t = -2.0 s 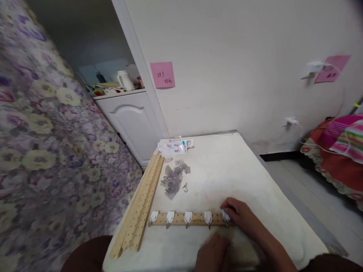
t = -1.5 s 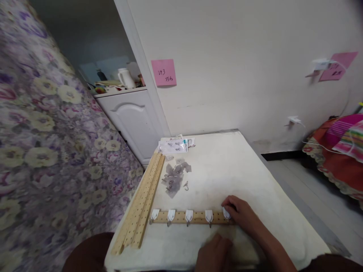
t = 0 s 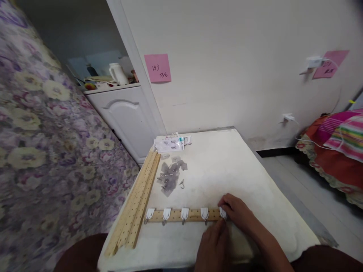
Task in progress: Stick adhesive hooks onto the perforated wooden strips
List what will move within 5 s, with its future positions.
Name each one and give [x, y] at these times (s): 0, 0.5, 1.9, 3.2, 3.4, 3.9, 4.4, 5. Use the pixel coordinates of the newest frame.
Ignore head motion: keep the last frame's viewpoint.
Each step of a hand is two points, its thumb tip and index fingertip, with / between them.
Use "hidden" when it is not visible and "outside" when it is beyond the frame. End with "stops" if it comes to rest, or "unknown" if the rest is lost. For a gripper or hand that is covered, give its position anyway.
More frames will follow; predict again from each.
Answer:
left hand: [222, 245]/[228, 227] [221, 242]/[229, 224] [224, 238]/[225, 238] [204, 226]/[209, 220] [204, 225]/[209, 218] [204, 225]/[209, 216] [204, 225]/[209, 219] [189, 226]/[192, 227]
right hand: [226, 207]/[221, 209] [225, 206]/[220, 208] [225, 210]/[221, 208] [209, 210]/[203, 211] [210, 210]/[204, 211] [208, 211]/[204, 211] [208, 214]/[204, 210] [232, 184]/[229, 183]

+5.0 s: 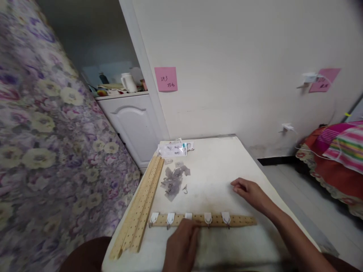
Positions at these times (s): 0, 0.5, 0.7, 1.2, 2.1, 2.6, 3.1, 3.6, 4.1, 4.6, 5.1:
white adhesive hook: [185, 189] [185, 189] [185, 189] [190, 184] [232, 196] [228, 198] [240, 201] [249, 207] [248, 216] stops
left hand: [195, 229]/[197, 230] [172, 200]/[175, 203] [180, 192]/[183, 193] [187, 183]/[190, 187] [230, 196]/[227, 200] [226, 196]/[228, 199] [237, 195]/[241, 195] [241, 215]/[245, 217] [245, 245]/[249, 239] [245, 233]/[247, 236] [245, 232]/[247, 233]
right hand: [236, 190]/[232, 189] [244, 193]/[242, 193] [243, 194]/[241, 194] [240, 191]/[238, 190] [238, 198]/[230, 187] [240, 197]/[232, 190] [239, 197]/[239, 195] [248, 201]/[245, 201] [250, 213]/[250, 213] [252, 213]/[251, 214] [251, 211]/[247, 211]

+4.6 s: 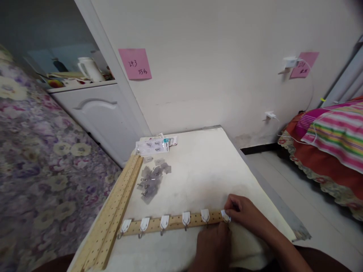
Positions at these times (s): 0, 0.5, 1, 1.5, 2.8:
left hand: [224, 232]/[226, 234] [224, 232]/[227, 232] [224, 243]/[228, 231] [223, 241]/[223, 219] [220, 239]/[225, 216]
right hand: [230, 212]/[229, 213] [229, 209]/[225, 210] stops

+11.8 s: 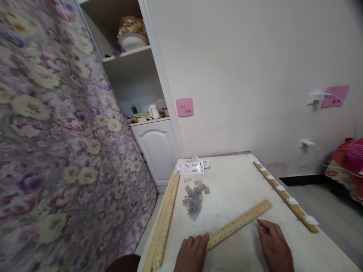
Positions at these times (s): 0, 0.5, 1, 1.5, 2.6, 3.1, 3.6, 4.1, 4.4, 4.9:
perforated wooden strip: [233, 227] [235, 234] [232, 233] [229, 232] [228, 232] [225, 232] [222, 232] [223, 230] [221, 228] [221, 228]
clear adhesive hook: hidden hidden hidden hidden hidden [194, 213] [204, 223] [192, 219] [189, 229] [187, 226]
clear adhesive hook: hidden hidden hidden hidden hidden [199, 209] [210, 200] [198, 220] [195, 225] [200, 216]
left hand: [201, 255]/[209, 236] [195, 242]/[196, 228] [184, 242]/[190, 227] [184, 241]/[188, 227] [182, 239]/[184, 228] [183, 238]/[185, 230] [182, 238]/[186, 231] [183, 237]/[184, 231] [184, 237]/[186, 231] [183, 235]/[185, 237]
right hand: [261, 230]/[259, 224] [246, 239]/[244, 225] [241, 239]/[236, 229] [239, 238]/[235, 227] [218, 216]/[217, 215] [204, 209]/[203, 213] [215, 202]/[216, 205] [201, 220]/[204, 223] [195, 227]/[198, 230] [204, 221]/[203, 217]

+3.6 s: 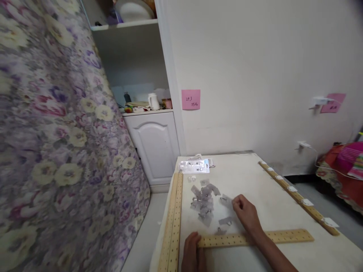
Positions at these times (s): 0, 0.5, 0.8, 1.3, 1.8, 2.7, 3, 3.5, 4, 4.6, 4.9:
clear adhesive hook: [223, 228] [211, 224] [208, 237] [204, 233] [205, 234] [205, 237] stops
clear adhesive hook: [226, 201] [218, 225] [215, 232] [216, 220] [225, 204] stops
left hand: [198, 247]/[200, 238] [201, 246]/[200, 238] [203, 247]/[203, 239] [203, 244]/[204, 246] unknown
right hand: [233, 203]/[235, 207] [223, 225]/[226, 229] [216, 234]/[220, 238] [223, 226]/[220, 220] [232, 203]/[230, 203] [210, 227]/[203, 227] [207, 231]/[201, 232] [206, 229]/[203, 232] [205, 229]/[201, 229] [208, 241]/[200, 226] [209, 240]/[200, 227]

